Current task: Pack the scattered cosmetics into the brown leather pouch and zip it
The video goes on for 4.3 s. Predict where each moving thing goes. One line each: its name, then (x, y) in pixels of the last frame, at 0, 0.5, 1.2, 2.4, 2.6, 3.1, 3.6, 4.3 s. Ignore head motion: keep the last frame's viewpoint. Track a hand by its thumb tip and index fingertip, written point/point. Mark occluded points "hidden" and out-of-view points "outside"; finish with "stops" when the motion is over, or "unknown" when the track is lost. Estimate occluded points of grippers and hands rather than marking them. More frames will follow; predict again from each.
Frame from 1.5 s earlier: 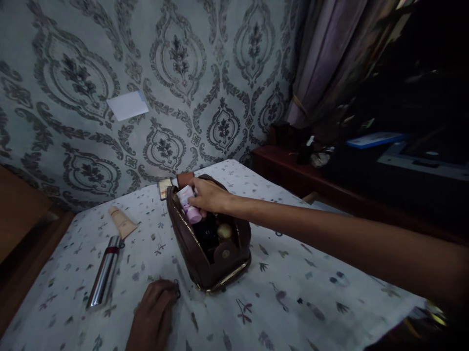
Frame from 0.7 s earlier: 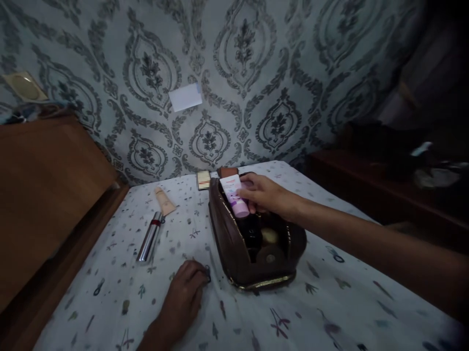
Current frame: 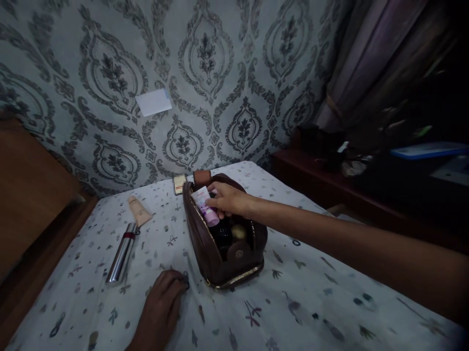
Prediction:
pink and white cosmetic tube: (206, 207) (206, 212) (207, 216) stops
silver bottle with red band: (122, 253) (122, 253) (122, 253) (122, 253) (122, 253) (123, 252) (118, 256) (133, 251)
left hand: (176, 291)/(186, 292) (178, 290)/(188, 290) (181, 294)/(189, 289) (175, 288)/(184, 285) (144, 268)/(151, 263) (124, 243)/(117, 245) (126, 248)/(122, 248) (133, 251)/(136, 240)
right hand: (207, 203)/(204, 195) (207, 210)/(205, 205) (210, 217)/(207, 207) (174, 341)/(169, 334) (174, 301)/(162, 295) (174, 308)/(164, 306) (174, 327)/(162, 326) (175, 334)/(163, 327)

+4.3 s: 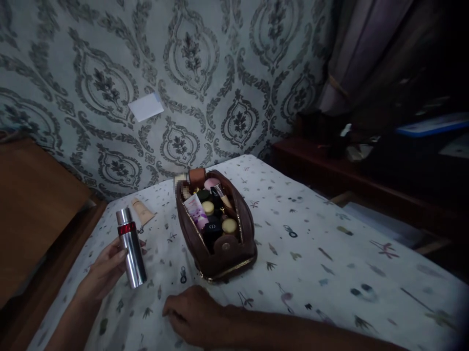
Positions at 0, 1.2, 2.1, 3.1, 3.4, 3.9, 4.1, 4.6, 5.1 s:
silver bottle with red band: (131, 248) (186, 221) (220, 209) (223, 213) (218, 210) stops
left hand: (128, 247)/(134, 238) (188, 203)/(179, 178) (223, 198)/(216, 183) (211, 202)/(214, 195) (177, 161)/(185, 160) (138, 203)/(136, 204) (139, 210)/(135, 210) stops

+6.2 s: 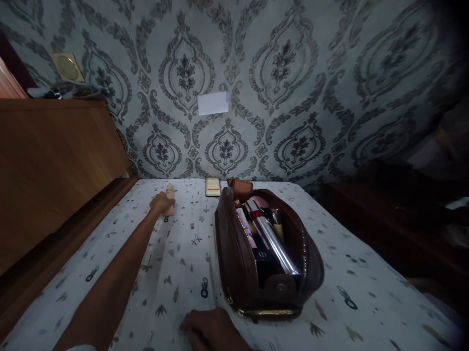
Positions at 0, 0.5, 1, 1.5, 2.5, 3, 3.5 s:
beige cosmetic tube: hidden (167, 204) (167, 213) (178, 221) (218, 283) stops
right hand: (193, 340)/(177, 330) (191, 337)/(176, 333) (190, 341)/(175, 329) (190, 343)/(177, 328) (191, 315)/(191, 308) unknown

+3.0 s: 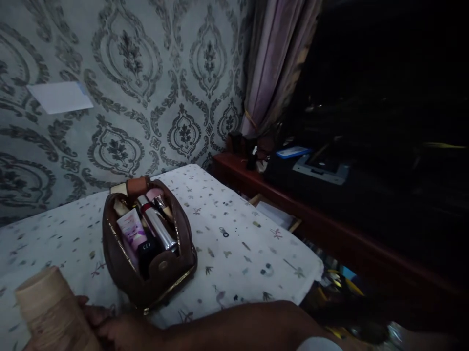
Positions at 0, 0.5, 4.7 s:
small black spray bottle with white nozzle: (252, 159) (252, 159) (234, 189)

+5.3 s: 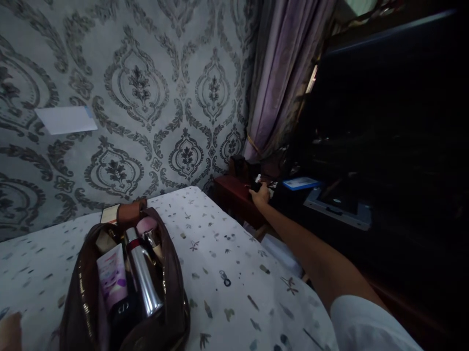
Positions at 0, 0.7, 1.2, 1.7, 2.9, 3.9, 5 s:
beige cosmetic tube: hidden hidden outside outside (93, 295) (96, 270) (104, 297)
right hand: (251, 183)/(256, 182) (239, 206)/(241, 206) (161, 323)/(156, 311) unknown

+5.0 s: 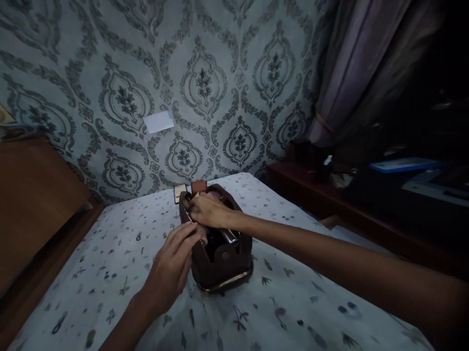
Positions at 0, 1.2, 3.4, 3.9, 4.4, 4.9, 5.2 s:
beige cosmetic tube: (201, 232) hidden hidden hidden (202, 231) (198, 218) (195, 208)
left hand: (188, 249)/(203, 236) (187, 246)/(189, 226) (188, 246)/(193, 231) stops

